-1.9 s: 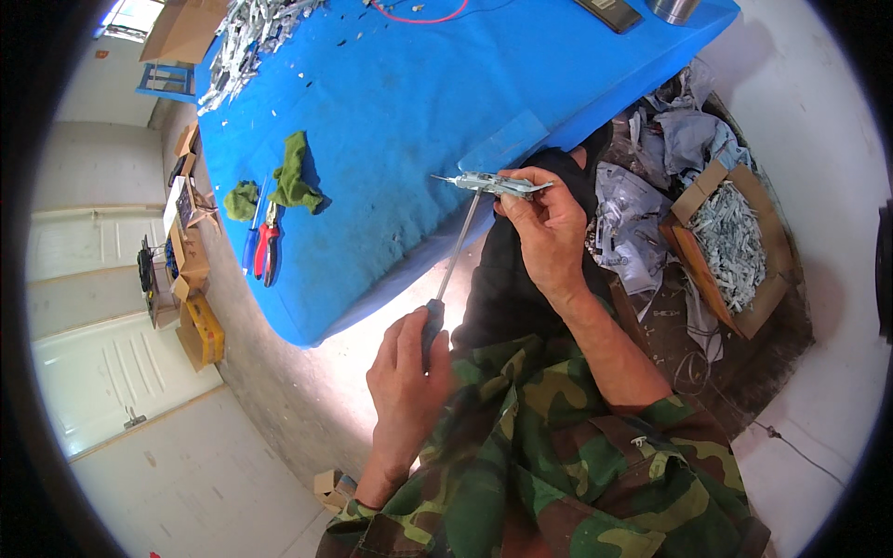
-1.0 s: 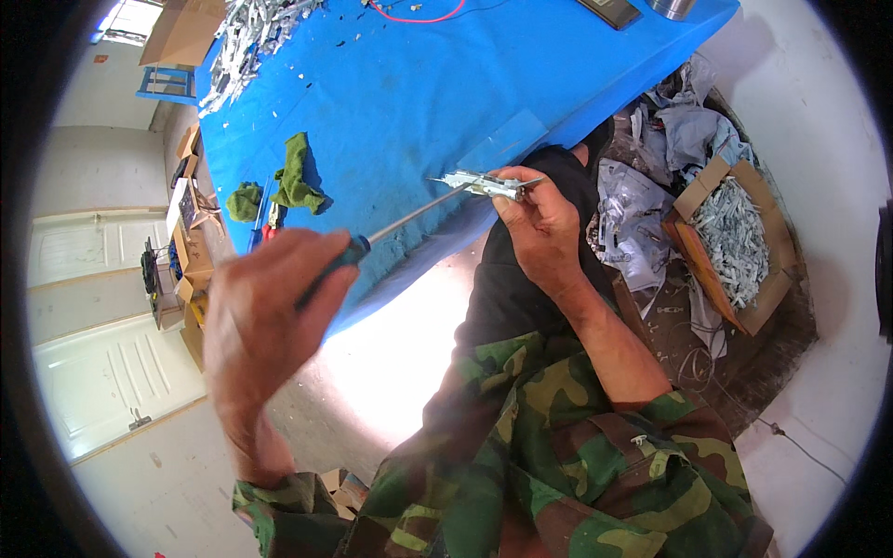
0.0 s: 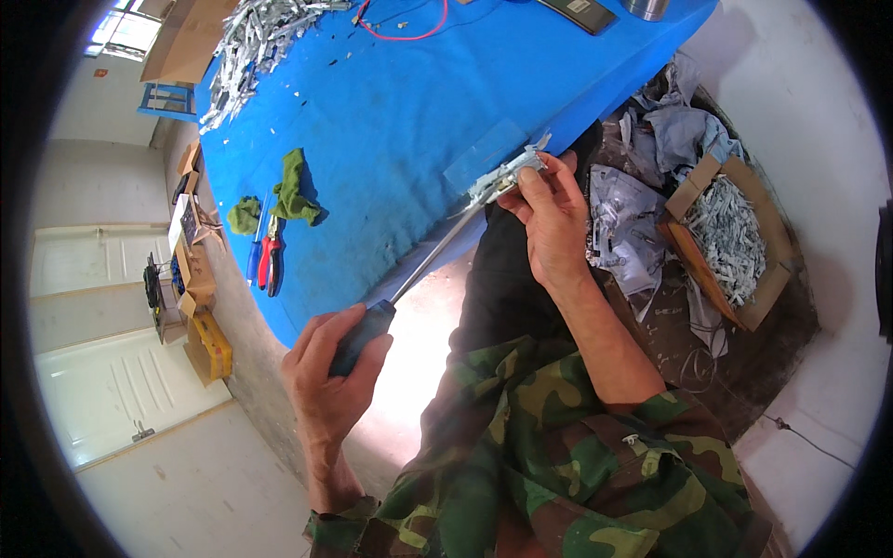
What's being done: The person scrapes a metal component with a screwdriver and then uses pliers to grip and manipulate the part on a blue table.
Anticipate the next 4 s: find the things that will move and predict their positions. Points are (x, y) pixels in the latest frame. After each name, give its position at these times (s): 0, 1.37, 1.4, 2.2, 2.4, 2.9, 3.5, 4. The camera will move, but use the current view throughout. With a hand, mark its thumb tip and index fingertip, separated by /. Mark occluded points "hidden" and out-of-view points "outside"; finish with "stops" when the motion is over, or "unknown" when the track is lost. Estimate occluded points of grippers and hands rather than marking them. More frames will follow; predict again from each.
green-handled screwdriver: (403, 290) (418, 297) (412, 297) (338, 237) stops
silver metal component: (504, 176) (488, 182) (490, 180) (467, 221) (465, 229) (464, 236) (457, 245) (456, 250)
left hand: (375, 339)/(358, 308) (400, 347)/(380, 327) (393, 348)/(374, 329) (331, 274)/(314, 260) (387, 274)/(364, 247) (453, 266)/(445, 252) (451, 272)/(448, 256) (449, 279)/(447, 264)
right hand: (525, 173)/(523, 158) (502, 186)/(502, 166) (507, 184)/(505, 164) (483, 211)/(477, 201) (476, 217)/(473, 208) (460, 248)/(460, 226) (463, 262)/(458, 239) (464, 265)/(458, 242)

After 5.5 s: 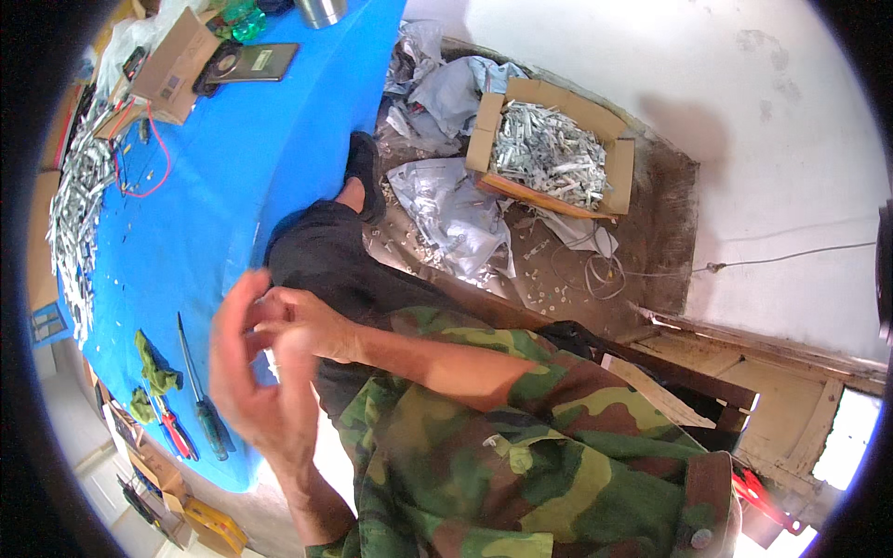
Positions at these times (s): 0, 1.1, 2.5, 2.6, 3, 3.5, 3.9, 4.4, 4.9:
silver metal component: hidden (274, 333) (271, 340) (270, 342) (277, 353) (273, 370) (272, 373) (272, 380) (275, 393)
left hand: (282, 326)/(248, 278) (294, 382)/(276, 368) (272, 423)/(274, 432) (268, 419)/(266, 422) (280, 388)/(260, 386) (271, 385)/(259, 381) (271, 387)/(263, 384) (272, 395)/(258, 389) (276, 409)/(257, 396)
right hand: (260, 330)/(259, 322) (271, 329)/(270, 312) (266, 340)/(265, 323) (267, 348)/(265, 329) (276, 372)/(272, 352) (284, 381)/(272, 364) (285, 383)/(272, 367) (284, 387)/(271, 368) (283, 401)/(260, 381)

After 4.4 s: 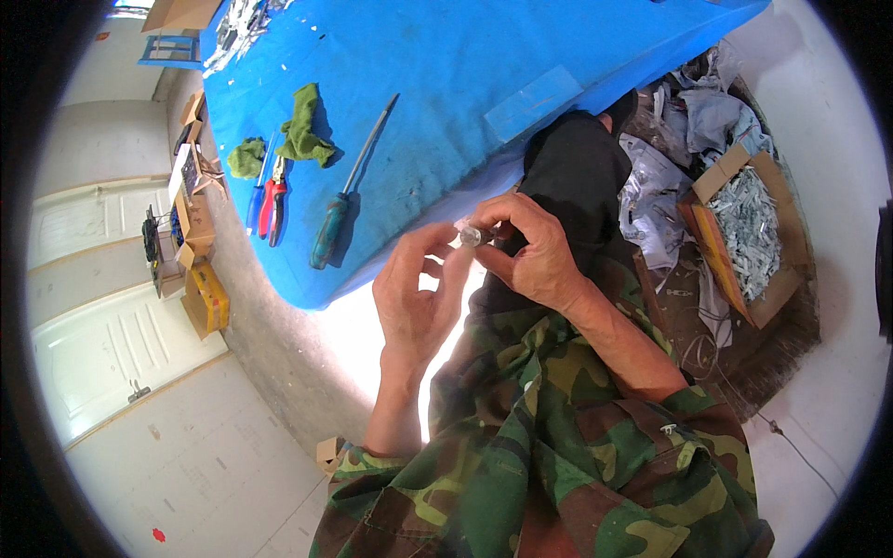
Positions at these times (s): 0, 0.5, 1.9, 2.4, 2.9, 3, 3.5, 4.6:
silver metal component: (472, 236) (474, 252) (481, 253) (481, 246) (487, 247) (483, 249) (482, 248) (479, 257)
left hand: (460, 250)/(451, 233) (461, 269)/(449, 241) (445, 251)/(445, 247) (429, 248)/(430, 242) (453, 254)/(452, 238) (452, 254)/(452, 244) (448, 256)/(447, 249) (451, 263)/(450, 263)
right hand: (471, 249)/(480, 224) (471, 264)/(473, 230) (468, 269)/(473, 241) (472, 255)/(472, 232) (473, 257)/(474, 232) (472, 261)/(472, 235) (473, 260)/(472, 235) (477, 267)/(476, 251)

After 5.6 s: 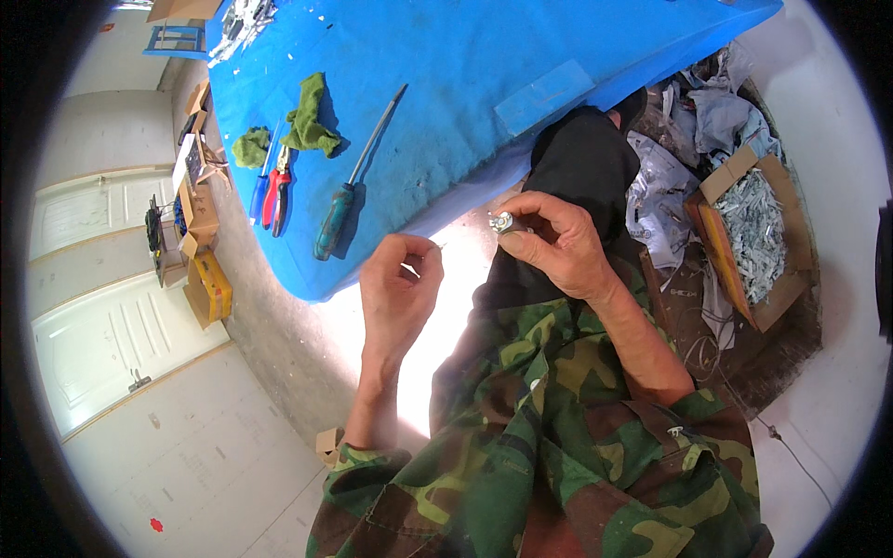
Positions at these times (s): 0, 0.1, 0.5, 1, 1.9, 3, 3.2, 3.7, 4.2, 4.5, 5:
silver metal component: (502, 222) (506, 219) (512, 210) (508, 210) (537, 204) (528, 206) (520, 208) (505, 226) (489, 240) (482, 237) (479, 239)
left hand: (431, 251)/(429, 250) (432, 250)/(433, 246) (469, 243)/(464, 229) (484, 224)/(486, 218) (489, 248)/(485, 252) (520, 250)/(499, 223) (518, 241)/(502, 218) (478, 247)/(475, 222) (463, 254)/(462, 233) (465, 251)/(460, 228) (459, 250)/(457, 227)
right hand: (505, 242)/(499, 222) (509, 237)/(500, 220) (518, 221)/(501, 216) (509, 222)/(494, 215) (523, 202)/(510, 194) (554, 177)/(524, 171) (548, 185)/(527, 175) (519, 227)/(508, 212) (500, 249)/(499, 222) (494, 249)/(498, 223) (491, 250)/(490, 228)

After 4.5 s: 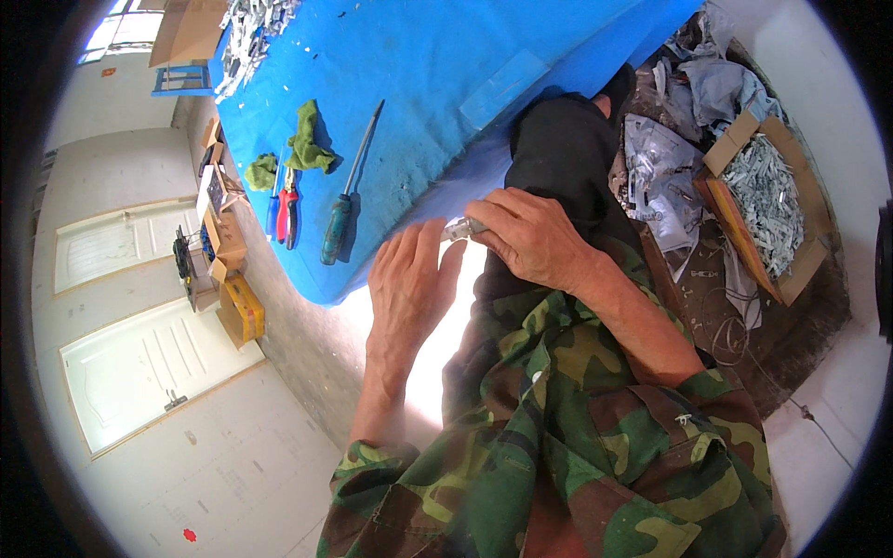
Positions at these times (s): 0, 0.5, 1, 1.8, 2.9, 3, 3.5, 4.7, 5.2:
silver metal component: (463, 229) (461, 232) (454, 244) (457, 248) (455, 260) (452, 268) (455, 273) (464, 278) (468, 280)
left hand: (450, 244)/(441, 223) (445, 245)/(439, 223) (441, 259)/(431, 257) (445, 262)/(432, 262) (447, 276)/(433, 275) (447, 284)/(427, 285) (448, 289)/(436, 282) (454, 293)/(442, 292) (456, 288)/(453, 298)
right hand: (477, 240)/(476, 214) (473, 241)/(470, 220) (467, 249)/(458, 225) (465, 256)/(466, 232) (468, 266)/(476, 251) (467, 275)/(476, 258) (473, 286)/(484, 266) (482, 288)/(491, 273) (484, 290)/(495, 294)

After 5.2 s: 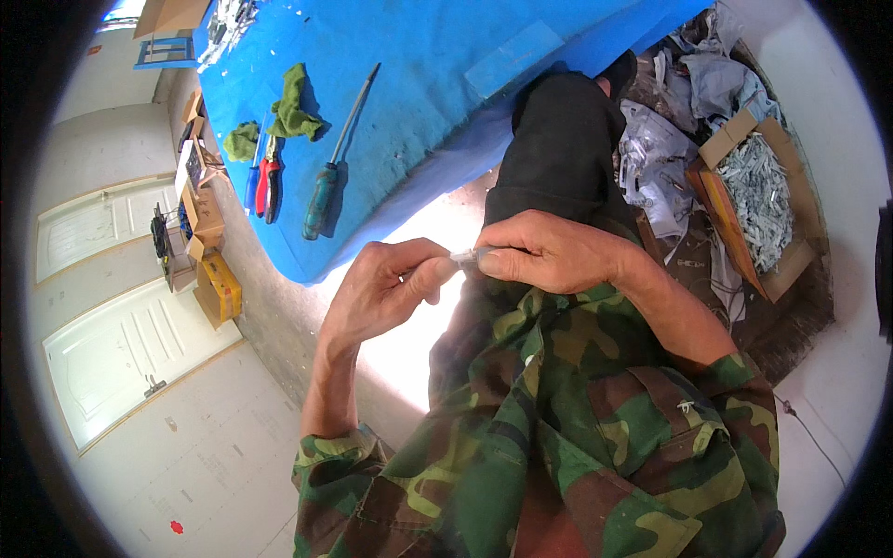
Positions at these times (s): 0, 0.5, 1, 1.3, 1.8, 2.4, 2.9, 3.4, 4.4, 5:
silver metal component: (466, 258) (469, 263) (469, 265) (470, 263) (467, 259) (453, 241) (446, 224) (449, 214) stops
left hand: (453, 266)/(448, 276) (461, 269)/(448, 282) (452, 257)/(449, 282) (449, 251)/(448, 283) (457, 267)/(445, 275) (444, 259)/(435, 248) (441, 238)/(422, 250) (445, 228)/(426, 246) (454, 229)/(447, 239) (454, 229)/(454, 217)
right hand: (485, 269)/(493, 274) (484, 266)/(490, 290) (487, 254)/(492, 293) (487, 250)/(493, 292) (481, 265)/(490, 275) (467, 249)/(474, 238) (461, 236)/(473, 216) (460, 226)/(478, 209) (453, 220)/(470, 207) (456, 218)/(461, 203)

